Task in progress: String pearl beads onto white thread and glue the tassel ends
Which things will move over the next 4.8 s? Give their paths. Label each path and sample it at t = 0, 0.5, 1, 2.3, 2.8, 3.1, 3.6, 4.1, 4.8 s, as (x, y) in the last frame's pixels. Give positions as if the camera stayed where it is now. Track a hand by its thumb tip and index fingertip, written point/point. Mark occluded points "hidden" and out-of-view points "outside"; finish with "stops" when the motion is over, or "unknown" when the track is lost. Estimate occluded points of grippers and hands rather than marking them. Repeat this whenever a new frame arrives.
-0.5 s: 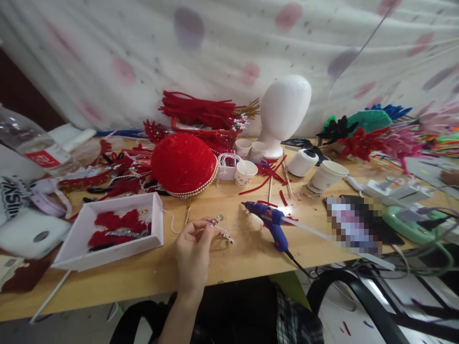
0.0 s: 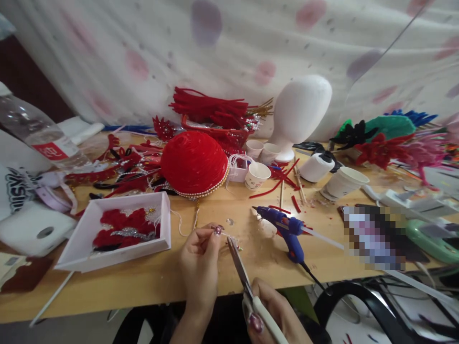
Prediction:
white-handled scissors: hidden (245, 290) (245, 292) (273, 280) (256, 332) (254, 330) (252, 321) (254, 318) (250, 312)
pearl bead tassel on white thread: (232, 242) (231, 240) (230, 241) (233, 245) (259, 295) (252, 276) (253, 278) (253, 276) (250, 267)
left hand: (218, 229)/(215, 235) (216, 230)/(214, 237) (216, 231)/(214, 236) (217, 228)/(211, 234) (224, 264)/(216, 268) (221, 261)/(214, 266) (223, 261)/(216, 267) (226, 258)/(220, 264) (228, 254)/(220, 260)

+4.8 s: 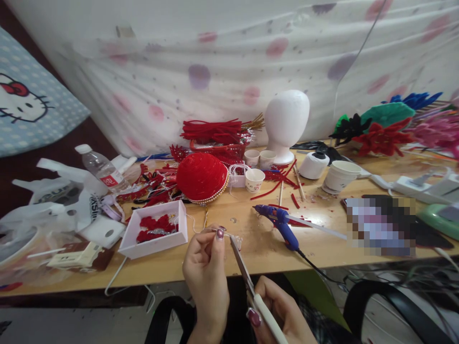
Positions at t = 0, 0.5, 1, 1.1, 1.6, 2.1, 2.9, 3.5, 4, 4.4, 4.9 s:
white-handled scissors: (253, 291) (257, 259) (246, 242) stops
pearl bead tassel on white thread: (236, 241) (218, 232) (219, 231) (222, 235) (245, 237) (253, 240) (247, 256) (240, 237) (221, 239) (217, 241) (218, 234)
short piece of white thread: hidden hidden hidden hidden (215, 222) (166, 184) (327, 212) stops
left hand: (220, 232)/(216, 237) (203, 224)/(197, 232) (205, 220)/(199, 229) (207, 220)/(202, 229) (213, 216)/(210, 224) (185, 176)/(173, 206) unknown
right hand: (244, 306)/(257, 317) (256, 275)/(257, 271) (237, 241)/(231, 238) (236, 239)/(229, 245) (256, 240)/(252, 247) (260, 245)/(257, 255) (257, 262)/(252, 270) (249, 246)/(244, 248) (225, 253)/(214, 253) (245, 223)/(240, 222) (243, 218)/(240, 224)

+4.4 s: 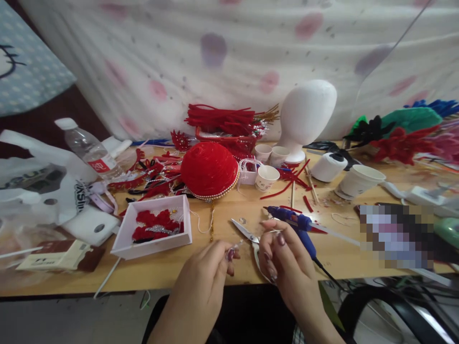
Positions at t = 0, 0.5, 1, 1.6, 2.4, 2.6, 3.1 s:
pearl bead tassel on white thread: (236, 251) (242, 247) (236, 241) (236, 246) (241, 264) (243, 272) (248, 279)
left hand: (227, 249)/(235, 268) (237, 250)/(228, 226) (246, 238)/(255, 250) (253, 244)/(258, 243) (226, 248)/(232, 258) (226, 254)/(232, 265) (229, 274)/(236, 281)
right hand: (272, 233)/(263, 230) (277, 231)/(270, 237) (279, 241)/(273, 231) (285, 242)/(279, 244) (313, 280)/(296, 292) (313, 281)/(302, 299) (275, 287)/(276, 269)

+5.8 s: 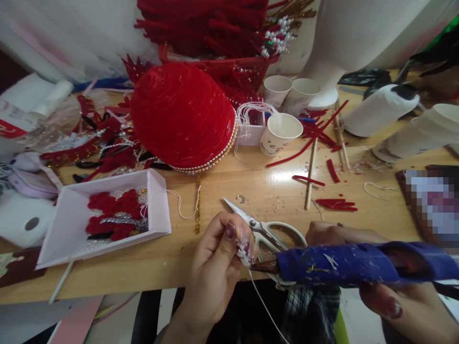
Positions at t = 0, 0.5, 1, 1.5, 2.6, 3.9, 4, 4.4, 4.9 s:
blue hot glue gun: (348, 265) (341, 249) (346, 259) (341, 262) (345, 259) (415, 224) (455, 218) (420, 201) (411, 200)
pearl bead tassel on white thread: (244, 251) (241, 253) (238, 252) (238, 253) (242, 251) (246, 253) (247, 253) (262, 267) (321, 312)
left hand: (238, 223)/(244, 244) (229, 227)/(238, 244) (230, 226)/(232, 241) (227, 225)/(232, 240) (229, 225)/(234, 241) (235, 228)/(233, 237) (237, 229)/(235, 235) (260, 248)/(246, 249) (293, 292)/(283, 283)
right hand: (366, 297)/(329, 282) (360, 281)/(320, 278) (361, 289)/(350, 314) (361, 286)/(305, 282) (359, 277)/(304, 276) (389, 223)/(369, 217) (426, 215)/(399, 215) (394, 196)/(383, 210) outside/(402, 341)

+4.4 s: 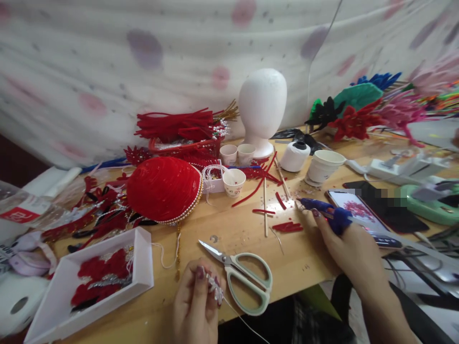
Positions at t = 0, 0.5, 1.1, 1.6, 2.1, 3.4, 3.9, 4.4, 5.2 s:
pearl bead tassel on white thread: (215, 288) (232, 297) (238, 280) (236, 288) (236, 285) (249, 280) (239, 272) (235, 268) (230, 270)
left hand: (207, 269)/(209, 279) (210, 283)/(216, 287) (216, 279)/(223, 275) (249, 285)/(238, 276) (257, 289)/(245, 272) (244, 273)/(245, 277) (251, 275)/(248, 288) (218, 278)/(215, 300) (214, 272)/(212, 267)
right hand: (314, 213)/(319, 225) (304, 331)/(292, 312) (280, 277)/(268, 279) (276, 274)/(259, 278) (275, 264)/(260, 270) (274, 267)/(264, 271) (270, 271)/(263, 277) (264, 260)/(263, 274) unknown

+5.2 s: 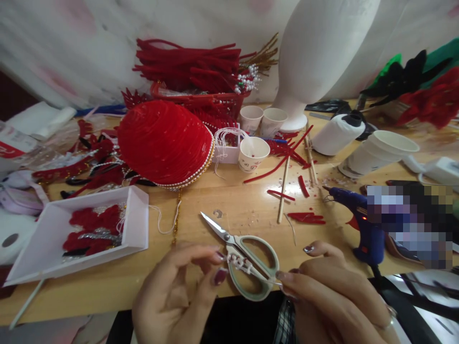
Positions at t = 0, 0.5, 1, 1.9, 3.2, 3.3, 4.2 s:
pearl bead tassel on white thread: (240, 262) (241, 260) (240, 258) (239, 257) (241, 262) (241, 262) (196, 237)
left hand: (218, 258)/(218, 254) (231, 269)/(235, 253) (230, 261)/(237, 255) (226, 244)/(220, 236) (230, 257)/(223, 254) (230, 257)/(223, 257) (187, 234)/(183, 230)

